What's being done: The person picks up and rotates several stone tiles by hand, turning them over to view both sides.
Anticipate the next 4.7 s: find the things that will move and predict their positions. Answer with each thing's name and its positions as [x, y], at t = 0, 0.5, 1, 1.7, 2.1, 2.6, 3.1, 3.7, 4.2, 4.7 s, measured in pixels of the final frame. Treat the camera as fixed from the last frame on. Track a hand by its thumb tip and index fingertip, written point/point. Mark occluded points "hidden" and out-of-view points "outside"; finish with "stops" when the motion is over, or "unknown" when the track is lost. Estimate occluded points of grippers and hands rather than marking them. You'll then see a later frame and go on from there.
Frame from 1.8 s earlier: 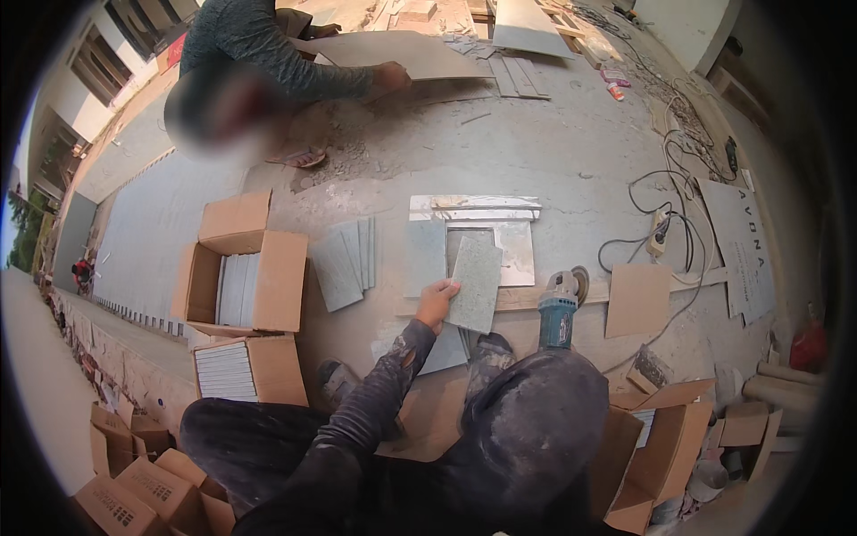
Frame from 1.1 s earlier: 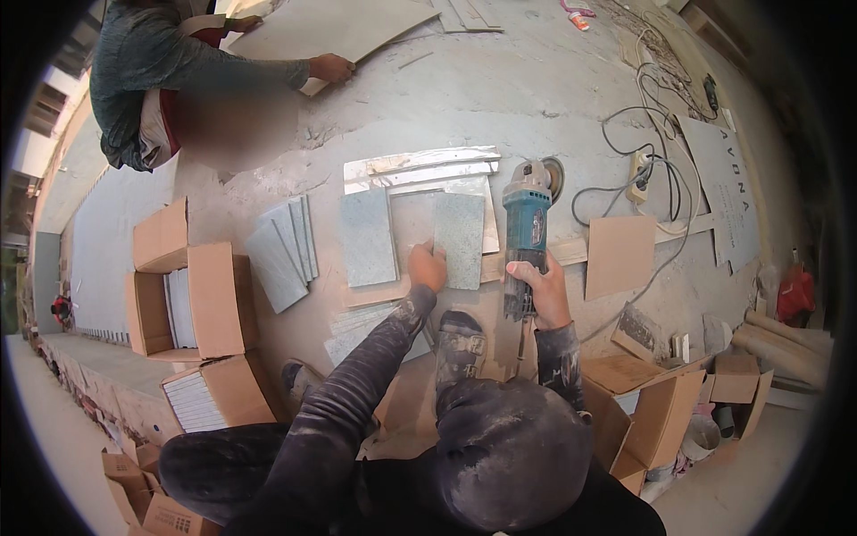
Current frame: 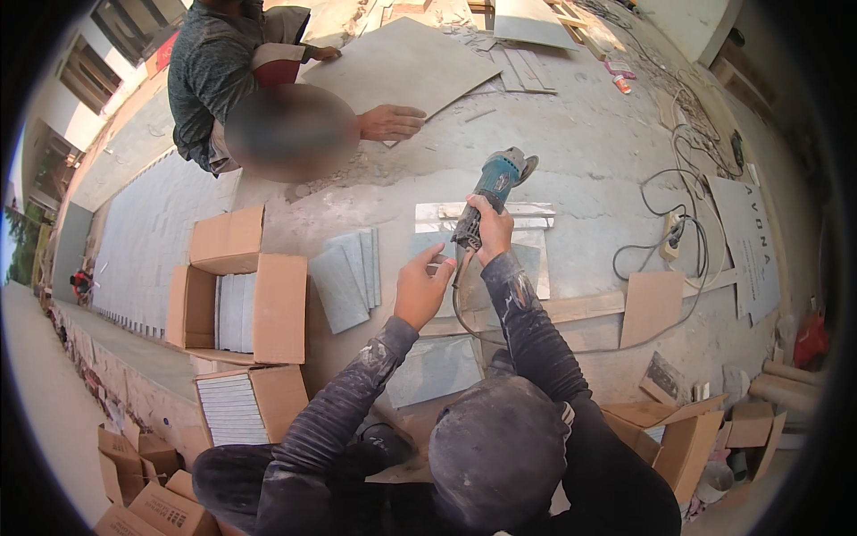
teal angle grinder: [491, 193] [472, 150] [347, 129] stops
left hand: [451, 262]/[443, 250] [354, 337]/[353, 321] [335, 354]/[333, 333] [270, 300]/[270, 299] [290, 291]/[268, 299] [335, 315]/[324, 306] [340, 320]/[330, 306] [348, 298]/[333, 279] [348, 286]/[333, 270] [333, 293]/[319, 276]
right hand: [472, 197]/[477, 199] [437, 161]/[450, 155] [415, 149]/[420, 141] [410, 213]/[405, 195] [445, 95]/[451, 88] [483, 114]/[486, 115] [484, 113]/[488, 116] [479, 105]/[479, 104] [440, 109]/[442, 108] [441, 110]/[443, 109]

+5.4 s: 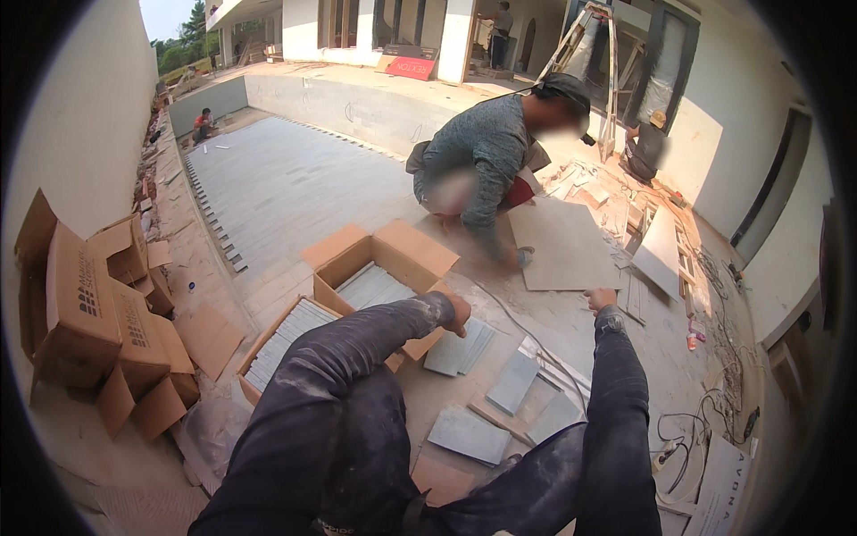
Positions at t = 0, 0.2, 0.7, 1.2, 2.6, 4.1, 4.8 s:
small stack of gray stone tiles: [449, 351] [449, 351] [449, 351] [449, 351] hidden [456, 311] [449, 325]
left hand: [460, 335]/[453, 324] [456, 335]/[447, 323] [456, 331]/[448, 319] [445, 328]/[437, 317] [308, 395]/[288, 374] [446, 344]/[431, 302] [424, 364]/[425, 317]
right hand: [584, 292]/[585, 294] [581, 292]/[585, 292] [587, 299]/[586, 293] [578, 296]/[576, 294] [453, 347]/[481, 345] [448, 325]/[441, 313] [442, 319]/[434, 311]

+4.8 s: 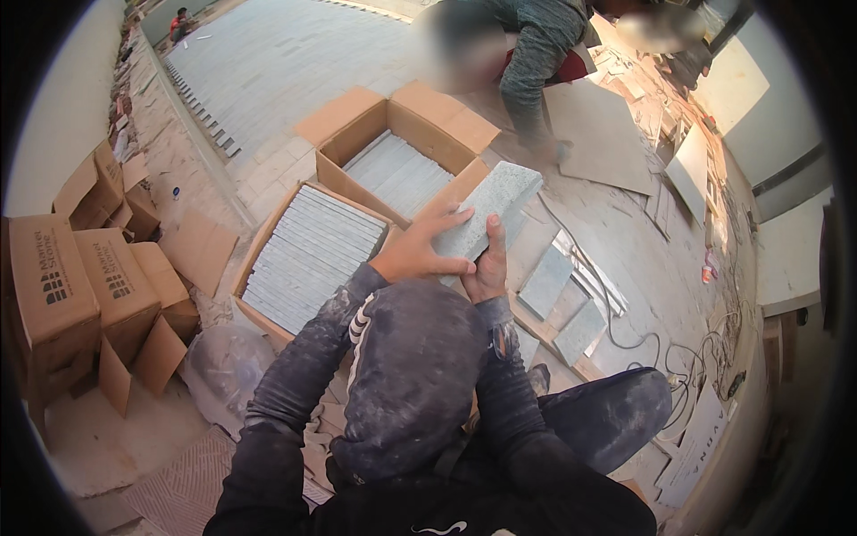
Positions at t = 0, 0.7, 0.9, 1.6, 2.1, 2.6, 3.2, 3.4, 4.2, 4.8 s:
small stack of gray stone tiles: [487, 214] [451, 156] [422, 128] [444, 172] [450, 179] [450, 183] [446, 181] [446, 179] [436, 183] [436, 183]
small stack of gray stone tiles: [502, 231] [502, 231] [502, 231] [502, 231] [502, 231] [502, 231] [509, 231] [515, 236] [528, 223] [435, 172]
left hand: [467, 272]/[468, 209] [435, 181]/[426, 169] [410, 151]/[398, 142] [427, 188]/[422, 183] [443, 188]/[426, 196] [441, 190]/[428, 199] [441, 182]/[435, 189] [443, 181]/[434, 191] [452, 161]/[440, 161] [426, 162]/[420, 153]
right hand: [493, 216]/[477, 200] [463, 177]/[496, 164] [499, 151]/[532, 134] [530, 204]/[546, 190] [504, 245]/[530, 240] [485, 233]/[517, 240] [488, 241]/[531, 243] [507, 247]/[523, 262] [503, 248]/[529, 228] [468, 235]/[522, 219]

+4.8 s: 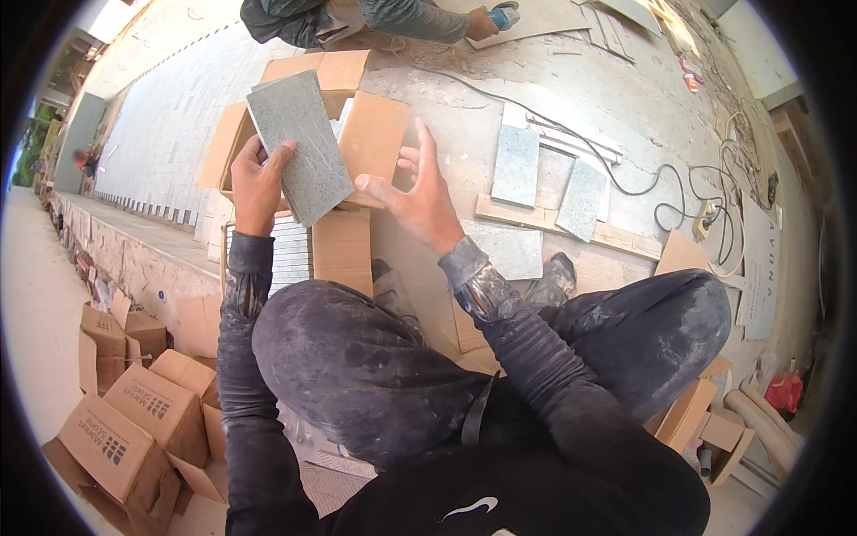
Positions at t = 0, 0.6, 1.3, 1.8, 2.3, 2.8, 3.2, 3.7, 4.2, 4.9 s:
speckled gray-green stone tile: [581, 200] [581, 200] [581, 200] [581, 200] [581, 200] [581, 200] [580, 191] [546, 104] [428, 49] [470, 47]
small stack of gray stone tiles: [301, 146] [299, 117] [327, 133] [324, 138] [327, 137] [321, 136] [315, 136] [337, 143] hidden hidden
left hand: [287, 144]/[283, 138] [292, 131]/[285, 125] [327, 140]/[320, 137] [328, 137]/[323, 133] [328, 134]/[331, 136] [323, 135]/[324, 146] [316, 137]/[316, 146] [356, 81]/[354, 82] [382, 53]/[391, 54] [431, 64]/[432, 58]
right hand: [360, 185]/[423, 126] [431, 143]/[481, 118] [431, 151]/[478, 129] [427, 157]/[472, 134] [434, 164]/[476, 145] [554, 201]/[591, 205] [552, 206]/[594, 212] [534, 132]/[552, 134] [519, 100]/[501, 77] [509, 116]/[499, 90]

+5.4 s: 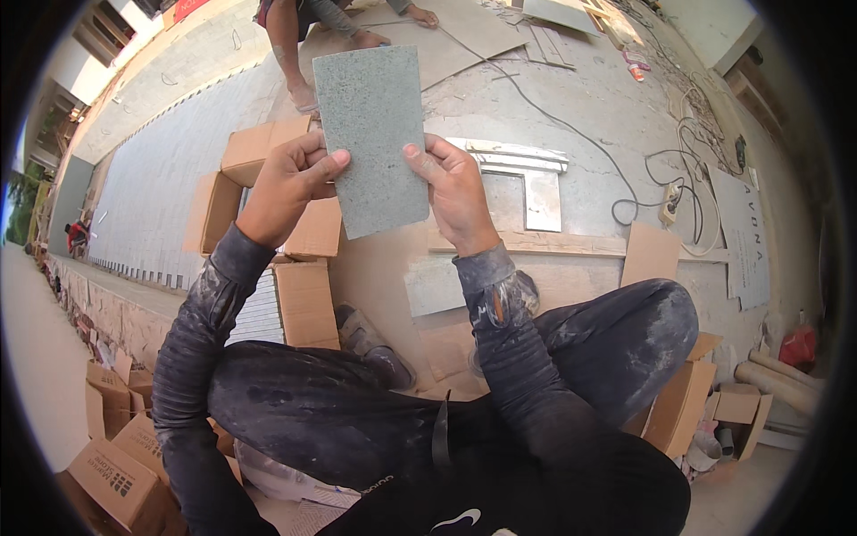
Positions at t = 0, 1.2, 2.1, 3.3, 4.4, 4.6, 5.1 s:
speckled gray-green stone tile: [374, 141] [537, 199] stops
speckled gray-green stone tile: [456, 195] [456, 195] [456, 195] [367, 128] [366, 140] [372, 140] [388, 165]
left hand: [345, 150]/[352, 149] [345, 180]/[343, 193] [353, 184]/[353, 196] [348, 168]/[353, 161] [320, 156]/[329, 150] [323, 156]/[332, 151] [370, 186]/[365, 164]
right hand: [408, 150]/[398, 144] [527, 200]/[558, 197] [496, 198]/[537, 181] [353, 186]/[399, 119] [413, 125]/[401, 115] [414, 125]/[404, 115] [397, 142]/[368, 152]

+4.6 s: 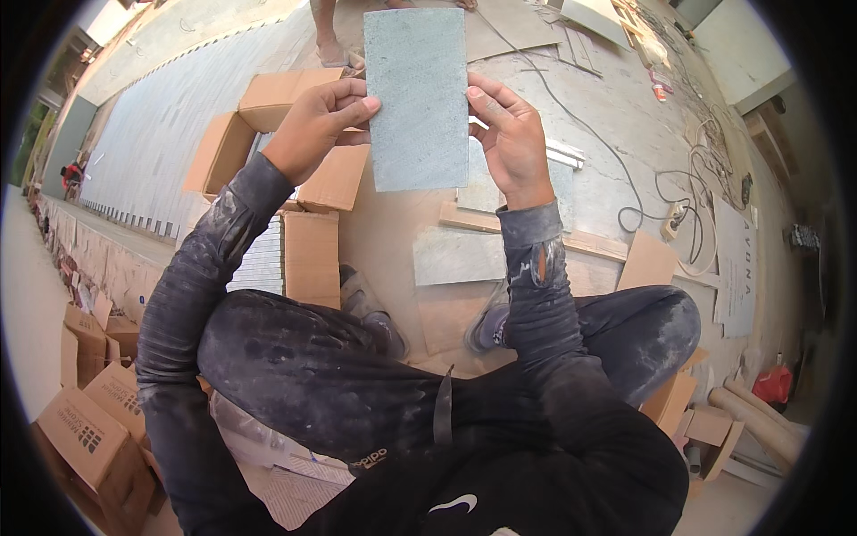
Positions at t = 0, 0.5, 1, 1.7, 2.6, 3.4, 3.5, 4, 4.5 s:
speckled gray-green stone tile: [418, 99] [432, 125] [461, 139] [456, 141] [403, 144] [556, 192] stops
left hand: [375, 100]/[379, 100] [425, 136]/[418, 116] [423, 145]/[429, 76] [421, 146]/[416, 56] [376, 103]/[360, 101] [405, 159]/[380, 135] [405, 161]/[379, 137] [402, 165]/[379, 141] [415, 174]/[390, 145]
right hand: [474, 90]/[462, 79] [451, 103]/[416, 108] [483, 101]/[410, 84] [480, 109]/[402, 96] [409, 132]/[402, 126] [539, 188]/[576, 180] [541, 189]/[578, 180] [540, 190]/[577, 180] [460, 194]/[501, 175]

